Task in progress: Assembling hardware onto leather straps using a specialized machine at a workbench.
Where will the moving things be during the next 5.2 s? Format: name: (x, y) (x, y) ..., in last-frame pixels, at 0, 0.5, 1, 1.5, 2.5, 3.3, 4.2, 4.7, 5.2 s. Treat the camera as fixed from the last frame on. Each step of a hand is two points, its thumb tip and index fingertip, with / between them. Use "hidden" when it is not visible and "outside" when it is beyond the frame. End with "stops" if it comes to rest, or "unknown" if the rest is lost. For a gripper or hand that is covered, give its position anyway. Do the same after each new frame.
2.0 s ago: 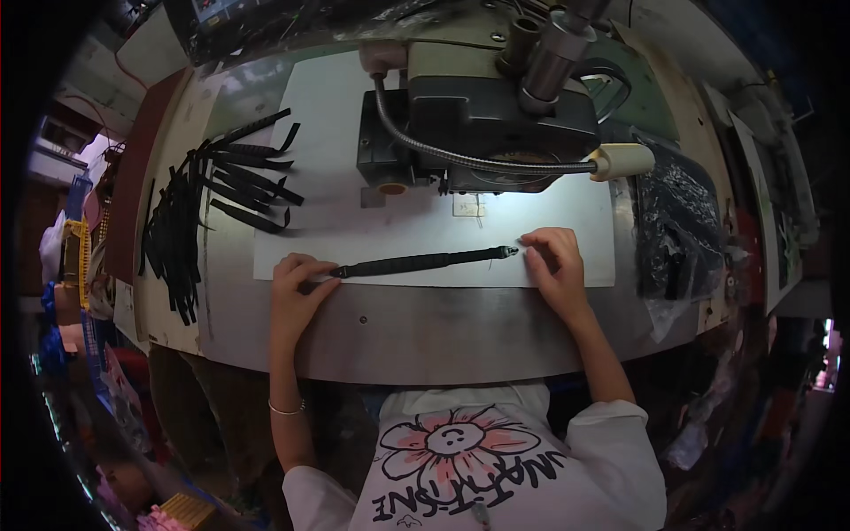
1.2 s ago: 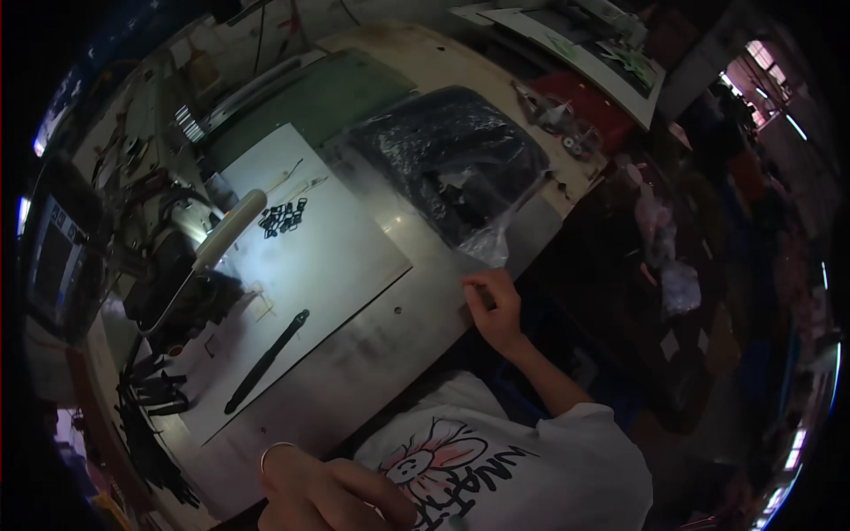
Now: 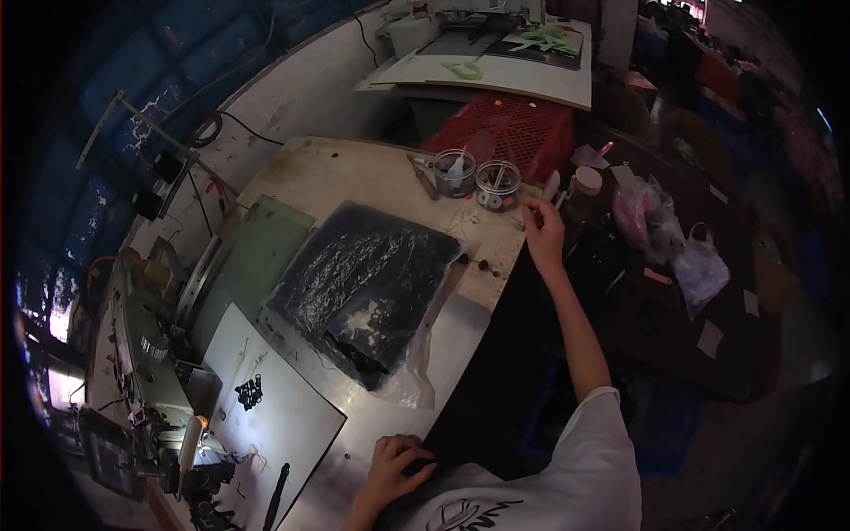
left hand: (431, 467)/(430, 458) (413, 467)/(428, 462) (412, 467)/(428, 460) (419, 472)/(434, 466) (426, 473)/(440, 464) stops
right hand: (525, 208)/(525, 204) (531, 169)/(527, 166) (526, 173)/(527, 170) (468, 162)/(468, 162) (454, 175)/(448, 171) (476, 172)/(473, 168) (471, 179)/(467, 178) (477, 183)/(472, 179) (482, 177)/(476, 172)

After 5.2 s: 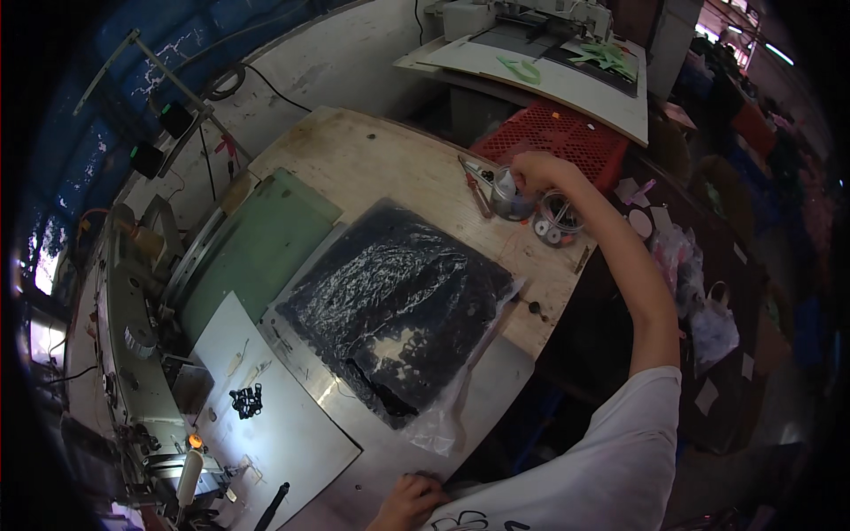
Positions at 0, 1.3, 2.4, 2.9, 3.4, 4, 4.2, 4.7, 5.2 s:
small metal razor blade: hidden hidden hidden hidden hidden hidden (508, 171) (353, 447) (328, 464)
small blue blade case: (519, 183) (525, 167) (538, 178) (538, 177) (520, 191) (520, 191) (520, 191) hidden hidden
left hand: (440, 503)/(447, 500) (437, 502)/(451, 496) (521, 194)/(504, 179) (496, 189)/(496, 189) (474, 183)/(471, 166) (390, 387)/(396, 374) (374, 442)/(375, 430) (343, 453)/(346, 445) (308, 509)/(302, 504)
right hand: (536, 198)/(529, 191) (526, 181)/(526, 176) (535, 186)/(533, 184) (531, 185)/(530, 176) (536, 174)/(541, 175) (517, 193)/(518, 188) (515, 175)/(520, 177) (354, 445)/(359, 443) (331, 464)/(337, 462)

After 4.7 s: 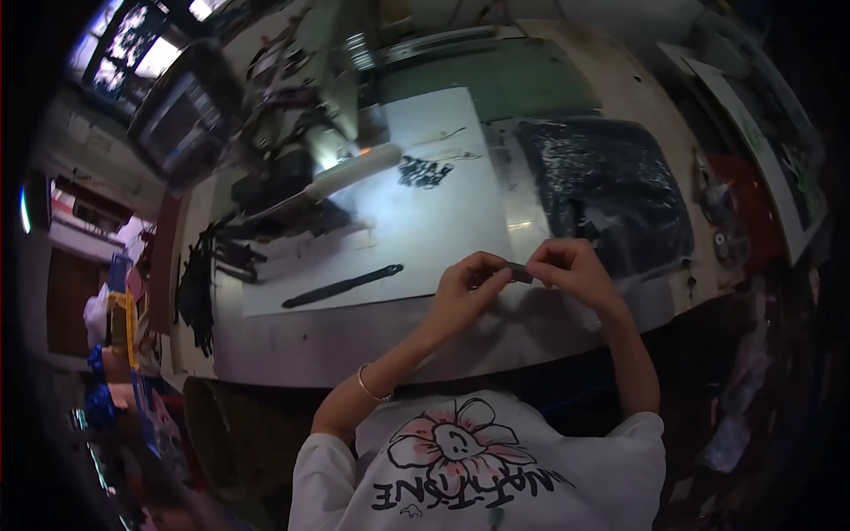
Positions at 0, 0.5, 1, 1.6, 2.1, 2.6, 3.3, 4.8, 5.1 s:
black leather strap: (341, 285) (341, 285) (341, 285) (329, 292) (320, 296) (322, 300) (325, 297) stops
small metal razor blade: (519, 272) (455, 278) (449, 253) (407, 284) (395, 274) (400, 269) (395, 275) stops
small black strap clip: (397, 268) (397, 268) (397, 268) (387, 257) (376, 274) (378, 273) stops
left hand: (505, 272)/(507, 268) (390, 308)/(389, 299) (396, 287)/(392, 266) (383, 271)/(383, 268) (378, 283)/(379, 280) stops
right hand: (529, 269)/(531, 272) (462, 279)/(465, 282) (455, 254)/(458, 259) (416, 282)/(414, 278) (398, 272)/(395, 279) (405, 272)/(410, 276) (397, 284)/(403, 282) (399, 276)/(409, 282) (394, 285)/(403, 286)

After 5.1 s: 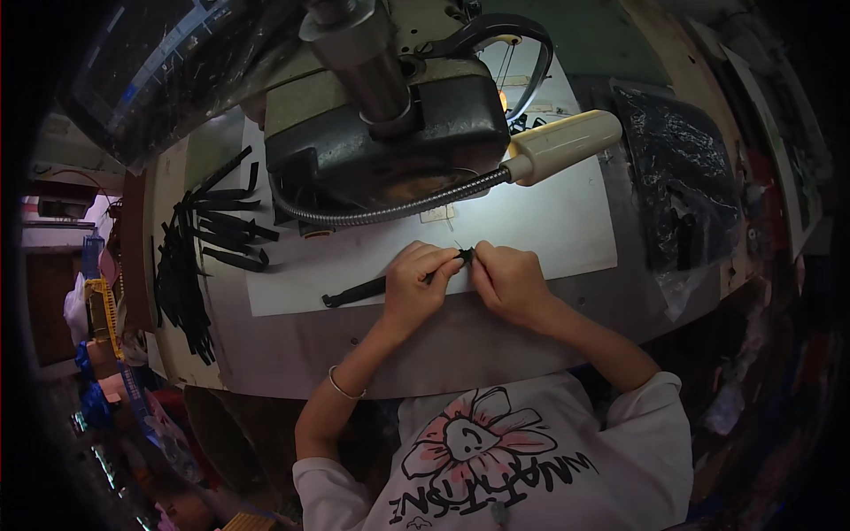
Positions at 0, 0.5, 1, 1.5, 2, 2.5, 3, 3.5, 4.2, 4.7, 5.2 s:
black leather strap: (382, 284) (380, 282) (376, 280) (378, 282) (368, 281) (372, 267) (367, 266) (374, 279) (386, 283) (391, 285) (394, 290)
small metal razor blade: (471, 254) (470, 247) (468, 240) (494, 232) (520, 223) (754, 252) hidden hidden hidden hidden hidden
small black strap clip: (466, 255) (464, 255) (465, 255) hidden hidden hidden hidden (495, 250) hidden hidden (554, 224)
left hand: (455, 261)/(455, 253) (452, 261)/(454, 254) (448, 249)/(451, 243) (447, 253)/(448, 246) (439, 251)/(429, 250) (420, 240)/(413, 252) (412, 243)/(407, 245) (442, 252)/(436, 250) (463, 260)/(459, 254) (467, 270)/(461, 263) (472, 258)/(467, 253)
right hand: (473, 265)/(484, 266) (464, 271)/(473, 268) (473, 248)/(482, 249) (459, 262)/(469, 259) (525, 232)/(527, 239) (752, 253)/(754, 250) (737, 226)/(738, 221) (737, 226)/(737, 214) (480, 255)/(469, 249) (526, 242)/(521, 228) (494, 258)/(495, 254)

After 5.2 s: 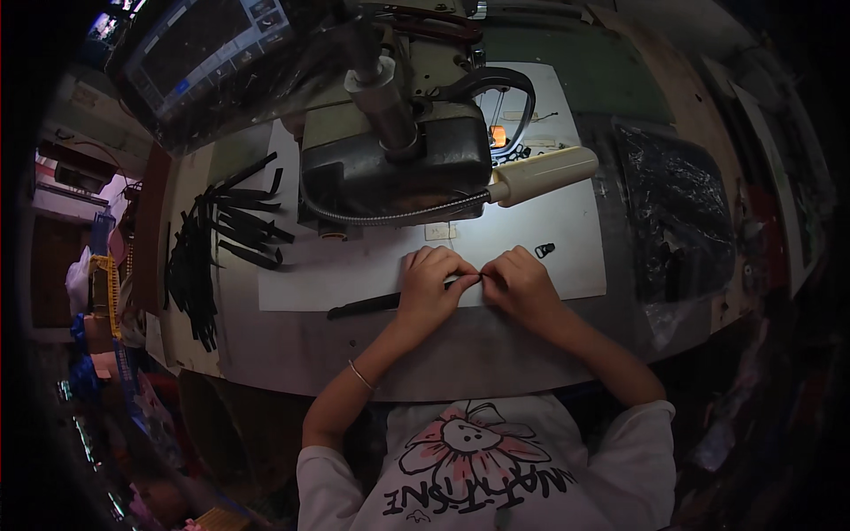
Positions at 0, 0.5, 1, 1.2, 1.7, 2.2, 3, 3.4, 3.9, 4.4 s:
black leather strap: (396, 300) (397, 303) (404, 294) (404, 294) (394, 297) (398, 297) (408, 290) stops
small black strap clip: (545, 250) (545, 250) (545, 250) (545, 250) (545, 250) (545, 250) (513, 273) (495, 280) (484, 304) (496, 285)
left hand: (471, 277)/(466, 273) (472, 278)/(466, 274) (463, 280)/(457, 269) (461, 277)/(454, 269) (454, 275)/(449, 268) (459, 280)/(453, 274) (490, 274)/(495, 283) (485, 276)/(489, 277) (478, 304)/(479, 300) (478, 266)/(471, 255)
right hand: (491, 279)/(491, 275) (494, 272)/(495, 268) (493, 270)/(493, 262) (511, 256)/(505, 247) (468, 276)/(468, 266) (469, 269)/(476, 267) (523, 278)/(524, 265) (508, 291)/(504, 278) (488, 310)/(490, 303) (514, 282)/(510, 273)

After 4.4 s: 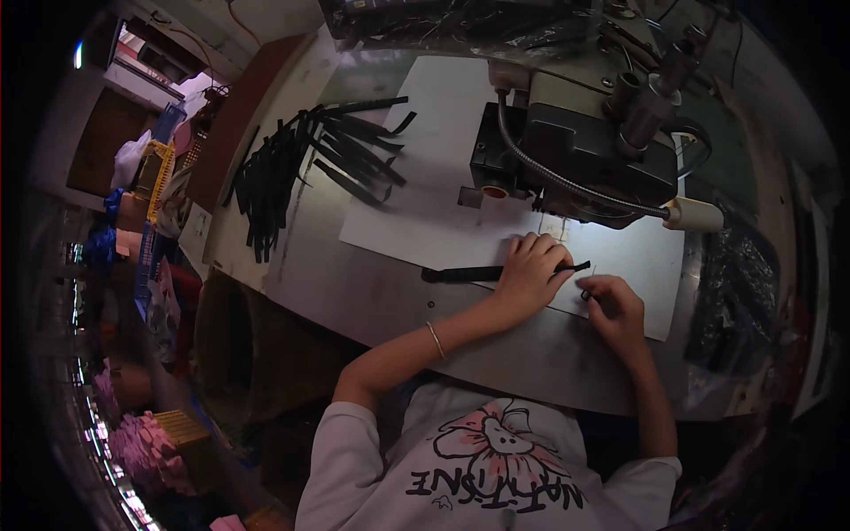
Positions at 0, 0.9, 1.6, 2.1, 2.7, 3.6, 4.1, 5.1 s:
black leather strap: (499, 273) (489, 272) (487, 272) (490, 274) (493, 271) (487, 274) (488, 277) (479, 278)
small black strap clip: (586, 295) (580, 272) (581, 274) (580, 273) (580, 275) (588, 270) (583, 271) (568, 282)
left hand: (566, 273)/(564, 261) (553, 271)/(553, 266) (554, 282)/(554, 266) (551, 279)/(544, 272) (545, 251)/(541, 253) (563, 274)/(559, 269) (563, 274)/(560, 269) (552, 293)/(556, 275)
right hand: (592, 299)/(593, 290) (574, 277)/(577, 274) (575, 278)/(577, 275) (572, 279)/(575, 276) (573, 281)/(574, 276) (577, 278)/(583, 274) (575, 282)/(580, 275) (566, 288)/(569, 283)

